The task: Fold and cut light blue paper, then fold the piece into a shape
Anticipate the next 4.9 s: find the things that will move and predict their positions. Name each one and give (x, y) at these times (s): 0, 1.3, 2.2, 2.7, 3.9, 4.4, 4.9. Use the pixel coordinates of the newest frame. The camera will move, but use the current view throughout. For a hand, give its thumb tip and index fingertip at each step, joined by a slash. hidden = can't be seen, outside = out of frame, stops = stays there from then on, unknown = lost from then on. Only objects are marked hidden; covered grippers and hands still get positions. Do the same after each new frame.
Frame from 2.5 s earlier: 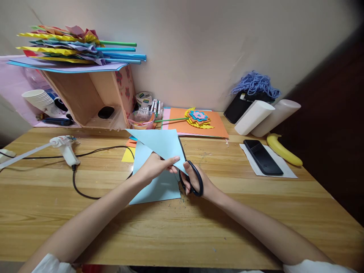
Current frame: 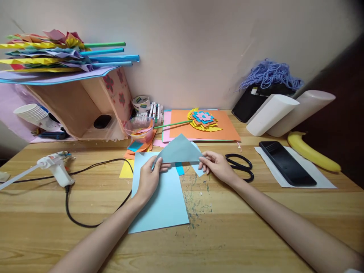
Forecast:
light blue folded paper square: (180, 151) (183, 158) (190, 168) (185, 176) (189, 185) (190, 185) (192, 176)
left hand: (163, 159)/(165, 161) (168, 167)/(169, 159) (177, 175)/(183, 166) (173, 168)/(170, 156) unknown
right hand: (199, 157)/(201, 162) (194, 169)/(193, 152) (199, 169)/(193, 163) (198, 182)/(201, 187) (194, 177)/(195, 183) stops

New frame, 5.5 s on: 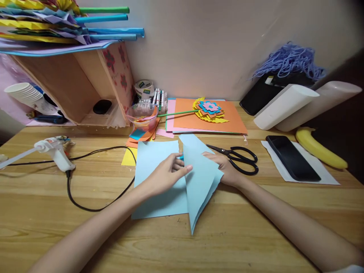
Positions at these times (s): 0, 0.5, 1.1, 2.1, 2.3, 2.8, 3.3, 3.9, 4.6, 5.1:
light blue folded paper square: (200, 180) (190, 190) (191, 189) (182, 174) (184, 163) (181, 178) (181, 177) (184, 182) (186, 185) (186, 186)
left hand: (191, 166)/(186, 158) (181, 176)/(185, 170) (184, 171)/(186, 166) (184, 175)/(183, 165) (186, 175)/(189, 171) (186, 163)/(190, 170) (182, 158)/(181, 165) (181, 160)/(177, 169) stops
right hand: (203, 171)/(205, 179) (201, 176)/(205, 182) (202, 178)/(201, 178) (198, 180)/(193, 180) (199, 166)/(200, 171) (194, 174)/(209, 174) (194, 172)/(201, 174) (195, 169)/(200, 173) (195, 171)/(194, 171) (194, 172)/(194, 173)

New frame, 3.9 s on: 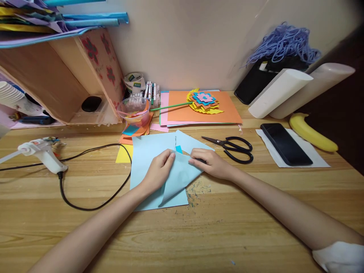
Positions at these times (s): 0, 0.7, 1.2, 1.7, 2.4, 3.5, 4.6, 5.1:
light blue folded paper square: (179, 175) (181, 178) (182, 180) (182, 180) (182, 182) (181, 174) (181, 178) (181, 171)
right hand: (190, 162)/(195, 166) (190, 163)/(190, 164) (190, 165)/(189, 166) (190, 164)/(192, 165) (190, 166)/(192, 167) (192, 159)/(192, 161) (190, 165)/(193, 164) (191, 160)/(191, 152)

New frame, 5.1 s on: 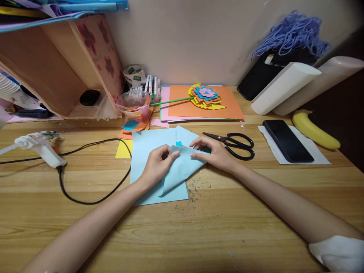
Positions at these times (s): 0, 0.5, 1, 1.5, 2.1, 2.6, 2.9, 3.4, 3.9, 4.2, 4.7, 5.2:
light blue folded paper square: (181, 167) (179, 156) (189, 156) (191, 150) (193, 146) (195, 148) (195, 148) (187, 141) (182, 137) (183, 137) (184, 140) (185, 142)
left hand: (179, 152)/(172, 160) (170, 145)/(162, 154) (179, 151)/(172, 158) (177, 149)/(176, 149) (183, 157)/(179, 138) (180, 153)/(180, 145) (181, 154)/(180, 147) (172, 148)/(171, 143) (179, 152)/(177, 142) (180, 154)/(178, 144) (180, 152)/(180, 143) (182, 156)/(176, 137)
right hand: (191, 156)/(191, 148) (197, 145)/(200, 132) (198, 144)/(199, 127) (195, 151)/(190, 138) (197, 144)/(192, 134) (197, 145)/(192, 136) (196, 145)/(192, 136) (199, 145)/(196, 129) (191, 157)/(181, 147) (191, 157)/(182, 149) (196, 155)/(184, 152) (197, 156)/(184, 152)

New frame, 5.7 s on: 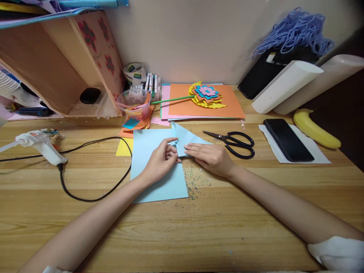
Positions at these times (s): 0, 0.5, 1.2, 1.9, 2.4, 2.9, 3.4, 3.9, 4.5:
light blue folded paper square: (185, 140) (185, 140) (185, 141) (186, 141) (185, 142) (185, 141) (185, 142) (185, 143) (185, 155)
left hand: (178, 155)/(179, 140) (179, 151)/(180, 141) (181, 152)/(181, 144) (180, 154)/(180, 144) (176, 151)/(177, 145) (172, 155)/(180, 151) (173, 155)/(180, 152) (173, 155)/(180, 152) (169, 147)/(173, 143)
right hand: (195, 155)/(184, 154) (194, 156)/(184, 155) (194, 156)/(184, 154) (195, 157)/(184, 155) (197, 143)/(195, 133) (190, 162)/(178, 149) (193, 156)/(184, 155) (197, 151)/(191, 157) (198, 140)/(194, 138)

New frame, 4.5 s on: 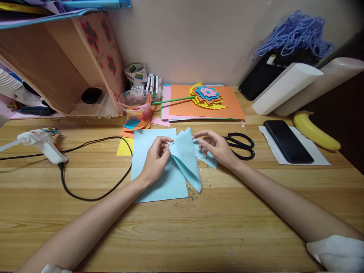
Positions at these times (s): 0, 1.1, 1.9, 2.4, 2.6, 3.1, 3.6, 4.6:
light blue folded paper square: (185, 155) (182, 164) (181, 152) (179, 158) (180, 157) (179, 162) (179, 162) (178, 155)
left hand: (169, 148)/(173, 143) (175, 149)/(174, 141) (177, 147)/(174, 136) (174, 144)/(178, 139) (174, 144)/(179, 141) (179, 147)/(175, 156) (178, 148)/(174, 157) (164, 138)/(163, 146)
right hand: (199, 141)/(195, 139) (193, 152)/(196, 153) (193, 150)/(196, 151) (193, 151)/(193, 151) (193, 153)/(197, 157) (192, 156)/(200, 160) (193, 153)/(197, 160) (194, 173)/(183, 174)

